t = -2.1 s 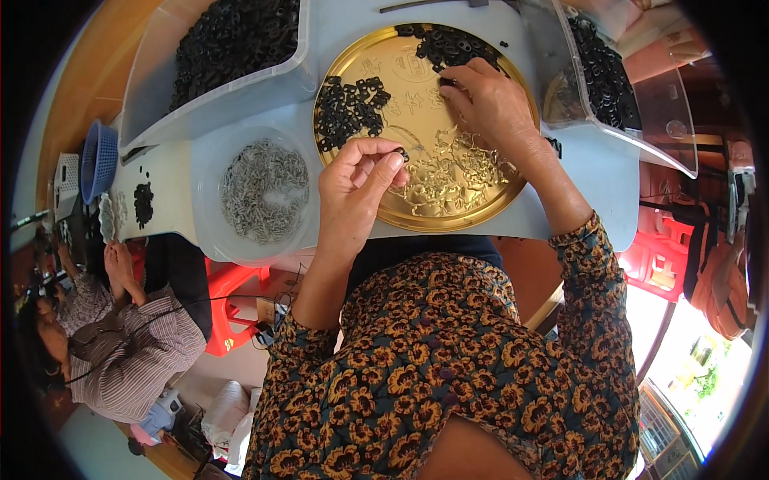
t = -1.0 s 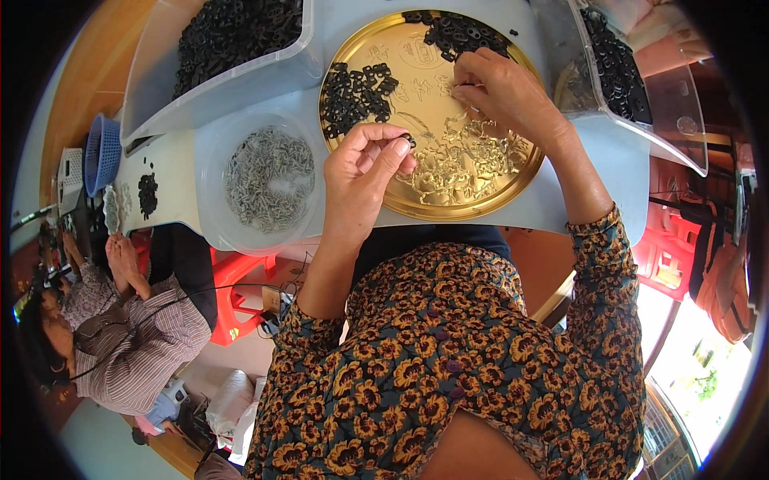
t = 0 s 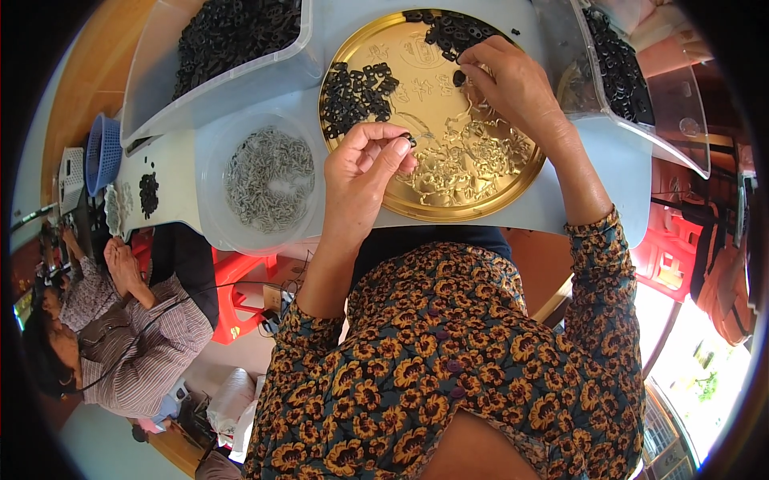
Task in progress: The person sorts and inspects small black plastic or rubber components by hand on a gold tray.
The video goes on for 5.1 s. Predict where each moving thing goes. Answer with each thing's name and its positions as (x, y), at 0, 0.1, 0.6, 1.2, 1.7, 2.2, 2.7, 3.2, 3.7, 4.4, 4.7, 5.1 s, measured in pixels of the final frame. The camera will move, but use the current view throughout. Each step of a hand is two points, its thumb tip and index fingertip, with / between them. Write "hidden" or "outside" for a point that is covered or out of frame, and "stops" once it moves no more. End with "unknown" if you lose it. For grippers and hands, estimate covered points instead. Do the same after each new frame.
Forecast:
small black buckle with metal clip: (410, 140) (409, 139) (404, 137) (405, 133) (407, 134) (406, 133) (402, 136) (407, 149) (402, 153) (404, 160) (398, 149) (437, 189)
black oval plastic piece: (459, 78) (457, 81) (452, 83) (418, 114) (422, 121) (420, 124) (421, 134) (426, 144) (422, 151) (468, 194) (473, 183) (482, 164)
left hand: (405, 143)/(405, 134) (405, 143)/(405, 134) (399, 140)/(400, 131) (396, 136)/(402, 121) (397, 134)/(402, 123) (398, 135)/(399, 123) (392, 141)/(395, 125) (400, 158)/(393, 140) (394, 162)/(387, 141) (389, 167)/(394, 148) (386, 155)/(389, 141) (426, 194)/(430, 175)
right hand: (474, 67)/(470, 59) (468, 71)/(466, 63) (456, 87)/(454, 78) (438, 111)/(417, 96) (440, 122)/(424, 108) (431, 135)/(427, 110) (435, 146)/(441, 131) (433, 154)/(444, 138) (430, 161)/(444, 144) (425, 167)/(438, 151) (452, 143)/(437, 162) (534, 93)/(463, 76)

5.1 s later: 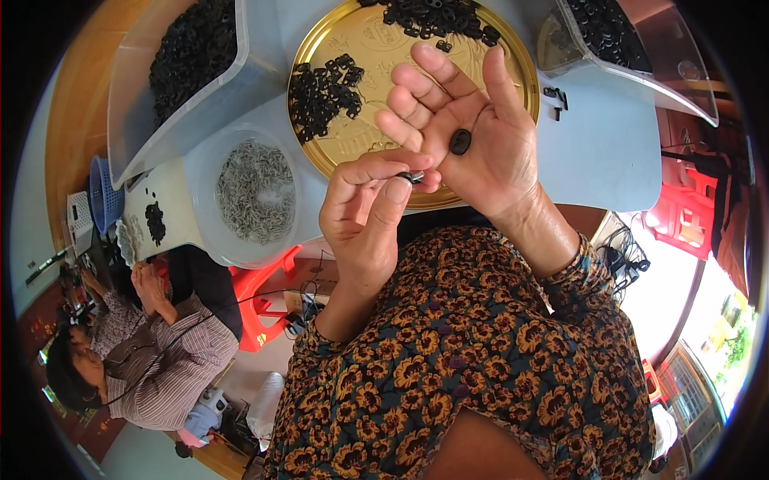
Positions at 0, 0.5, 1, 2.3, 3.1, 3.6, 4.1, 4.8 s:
small black buckle with metal clip: (411, 178) (434, 174) (394, 146) (376, 146) (381, 136) (382, 140) (381, 140) (381, 134)
black oval plastic piece: (460, 142) (449, 155) (406, 135) (400, 110) (401, 118) (396, 123) (401, 125) (408, 107)
left hand: (400, 185)/(401, 164) (425, 182)/(424, 162) (383, 150)/(389, 134) (363, 152)/(366, 136) (374, 142)/(368, 126) (375, 146)/(369, 134) (376, 145)/(369, 132) (373, 138)/(371, 125)
right hand: (505, 53)/(418, 50) (507, 57)/(375, 68) (436, 95)/(402, 96) (415, 113)/(404, 103) (416, 126)/(410, 108) (419, 128)/(404, 117) (420, 134)/(410, 118) (434, 104)/(405, 99)

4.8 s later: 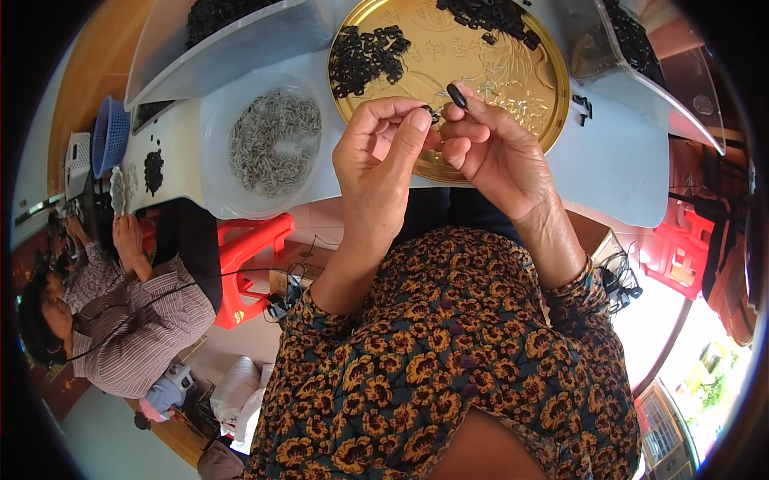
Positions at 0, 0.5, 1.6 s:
small black buckle with metal clip: (429, 114) (435, 113) (443, 127)
left hand: (422, 116)/(420, 104) (425, 117)/(428, 101) (439, 133)/(438, 113)
right hand: (483, 99)/(454, 88) (461, 105)/(452, 92) (461, 104)/(455, 78)

